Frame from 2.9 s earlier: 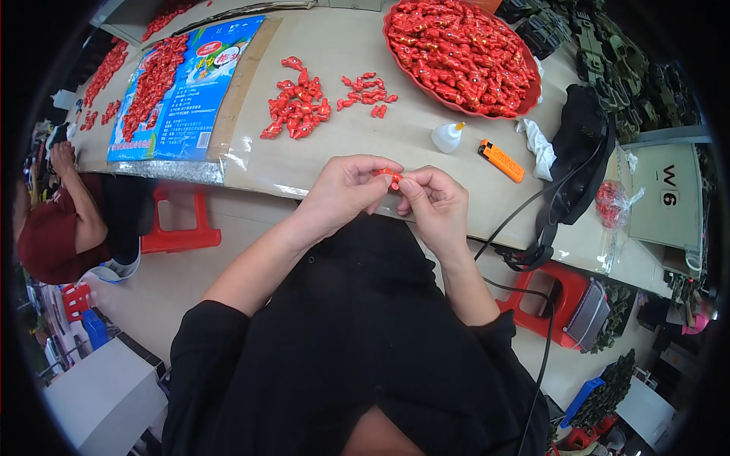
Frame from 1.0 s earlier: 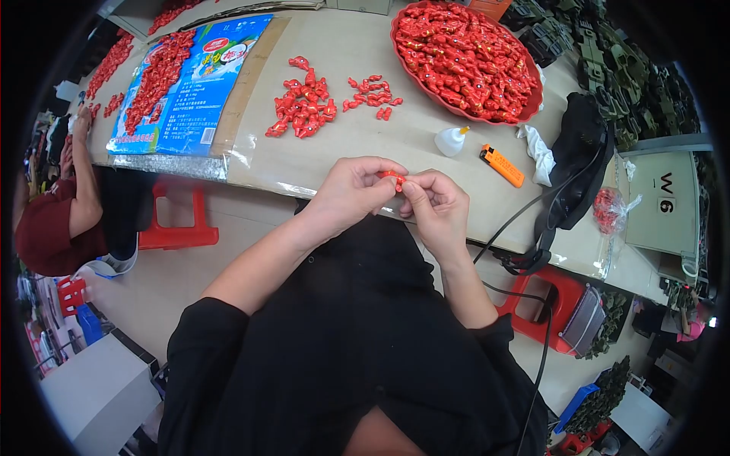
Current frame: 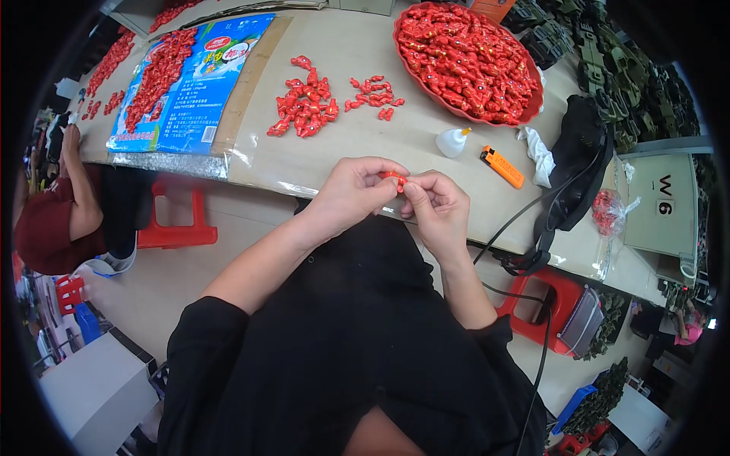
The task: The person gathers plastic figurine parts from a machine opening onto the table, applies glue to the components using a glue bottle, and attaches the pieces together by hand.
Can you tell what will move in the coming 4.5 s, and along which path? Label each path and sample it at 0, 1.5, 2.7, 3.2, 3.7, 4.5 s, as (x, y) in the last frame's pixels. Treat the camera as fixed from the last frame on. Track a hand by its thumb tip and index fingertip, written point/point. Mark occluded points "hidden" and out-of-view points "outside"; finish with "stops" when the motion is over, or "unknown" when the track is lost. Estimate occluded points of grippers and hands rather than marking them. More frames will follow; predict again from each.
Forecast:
red plastic figurine: (397, 181) (403, 179) (396, 182) (391, 179) (399, 182) (412, 133)
left hand: (395, 181)/(409, 179) (393, 176)/(403, 171) (386, 178)/(394, 167) (385, 184)/(392, 162) (384, 169)/(400, 170) (395, 132)/(407, 129)

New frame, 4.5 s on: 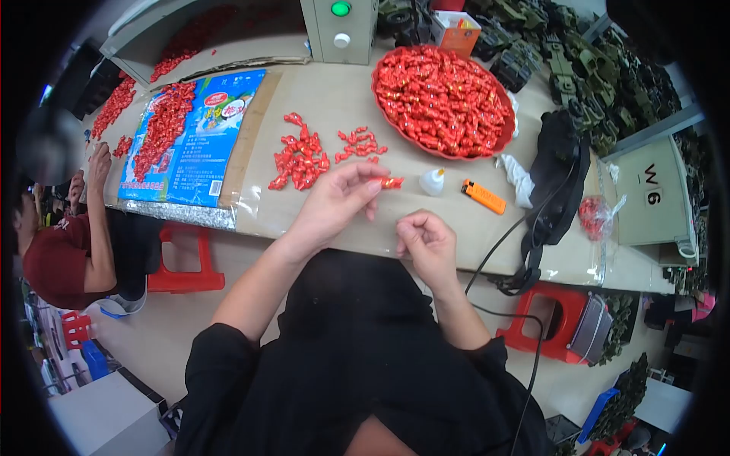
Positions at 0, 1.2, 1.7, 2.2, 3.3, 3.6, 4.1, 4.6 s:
red plastic figurine: (390, 182) (274, 161) stops
red plastic figurine: (278, 182) (272, 191) (349, 201) (349, 192) stops
white glue bottle with yellow nozzle: (431, 182) (436, 186) (423, 192) (421, 197) (408, 212) (407, 213) (409, 212) (413, 210)
left hand: (378, 181)/(388, 177) (279, 195)/(270, 186) (344, 205)/(347, 193) (352, 201)/(350, 184) (353, 206)/(349, 191) (353, 206)/(349, 191) (352, 205)/(349, 190) (349, 201)/(349, 190)
right hand: (403, 224)/(400, 225) (433, 190)/(443, 175) (436, 194)/(426, 179) (415, 198)/(424, 183) (396, 216)/(411, 201) (395, 217)/(411, 201) (398, 215)/(413, 201) (404, 213)/(417, 198)

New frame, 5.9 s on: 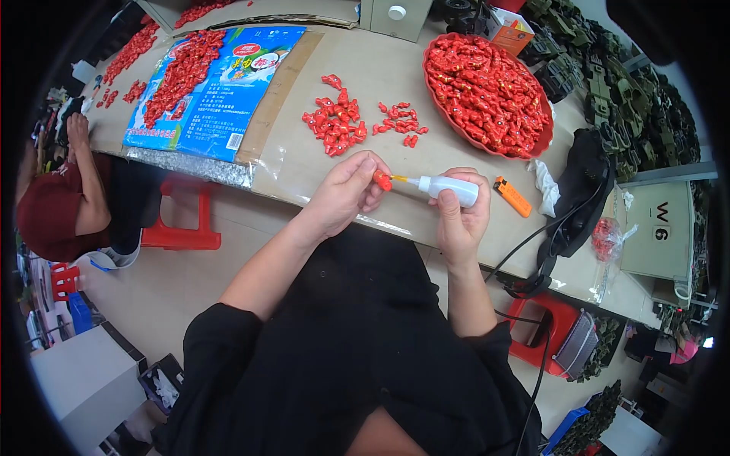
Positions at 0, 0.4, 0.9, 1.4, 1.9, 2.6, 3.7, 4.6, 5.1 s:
red plastic figurine: (382, 180) (381, 181) (384, 182) (385, 177) (378, 172) (368, 170) (381, 180) (406, 199) (405, 200)
white glue bottle with yellow nozzle: (451, 190) (451, 193) (449, 198) (480, 181) (463, 177) stops
small red plastic figurine part: (407, 141) (407, 141) (407, 141) (407, 141) (407, 141) (397, 163) (422, 198) (421, 203) (417, 206)
left hand: (373, 159)/(385, 176) (372, 160)/(384, 176) (375, 163)/(386, 178) (371, 161)/(383, 170) (363, 161)/(376, 162) (356, 169)/(365, 162) (372, 177)/(380, 171) (398, 201)/(405, 191) (399, 202)/(406, 192)
right hand: (444, 190)/(452, 179) (443, 193)/(453, 182) (436, 198)/(449, 185) (469, 182)/(482, 172) (461, 182)/(486, 171) (405, 163)/(402, 162) (435, 192)/(430, 195) (430, 205)/(430, 209) (427, 203)/(427, 210)

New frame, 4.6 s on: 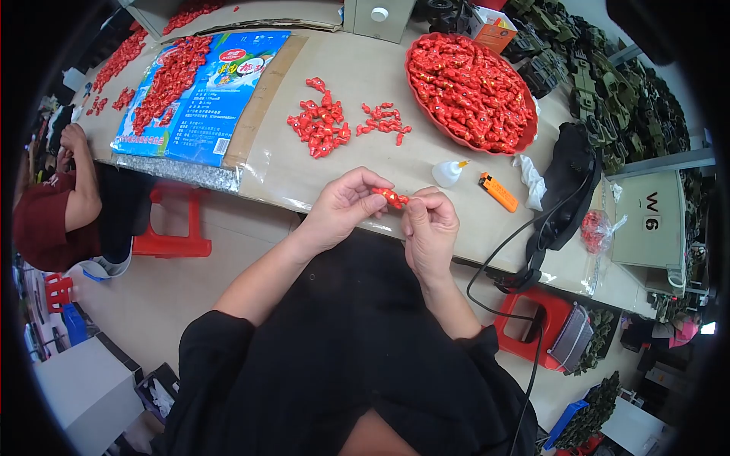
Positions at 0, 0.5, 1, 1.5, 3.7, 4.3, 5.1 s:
right hand: (414, 202)/(414, 206) (411, 201)/(412, 207) (403, 200)/(404, 204) (404, 198)/(402, 195) (399, 200)/(397, 199) unknown

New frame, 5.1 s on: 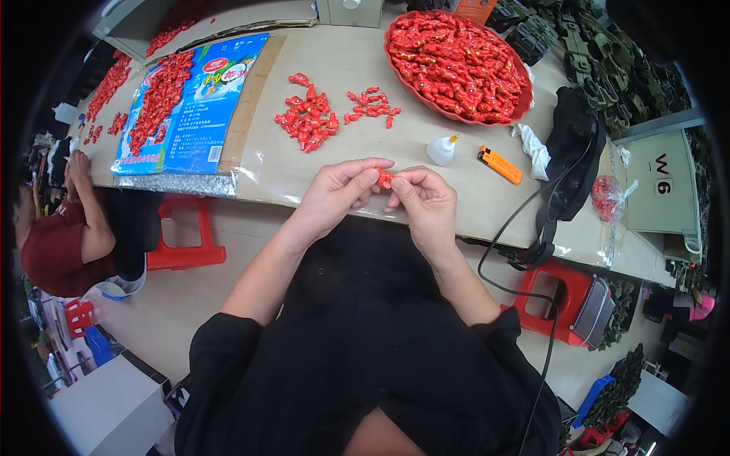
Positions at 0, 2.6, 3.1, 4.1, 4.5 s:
left hand: (376, 177)/(389, 167) (379, 184)/(390, 172) (371, 181)/(383, 168) (369, 180)/(377, 152) (367, 176)/(381, 170)

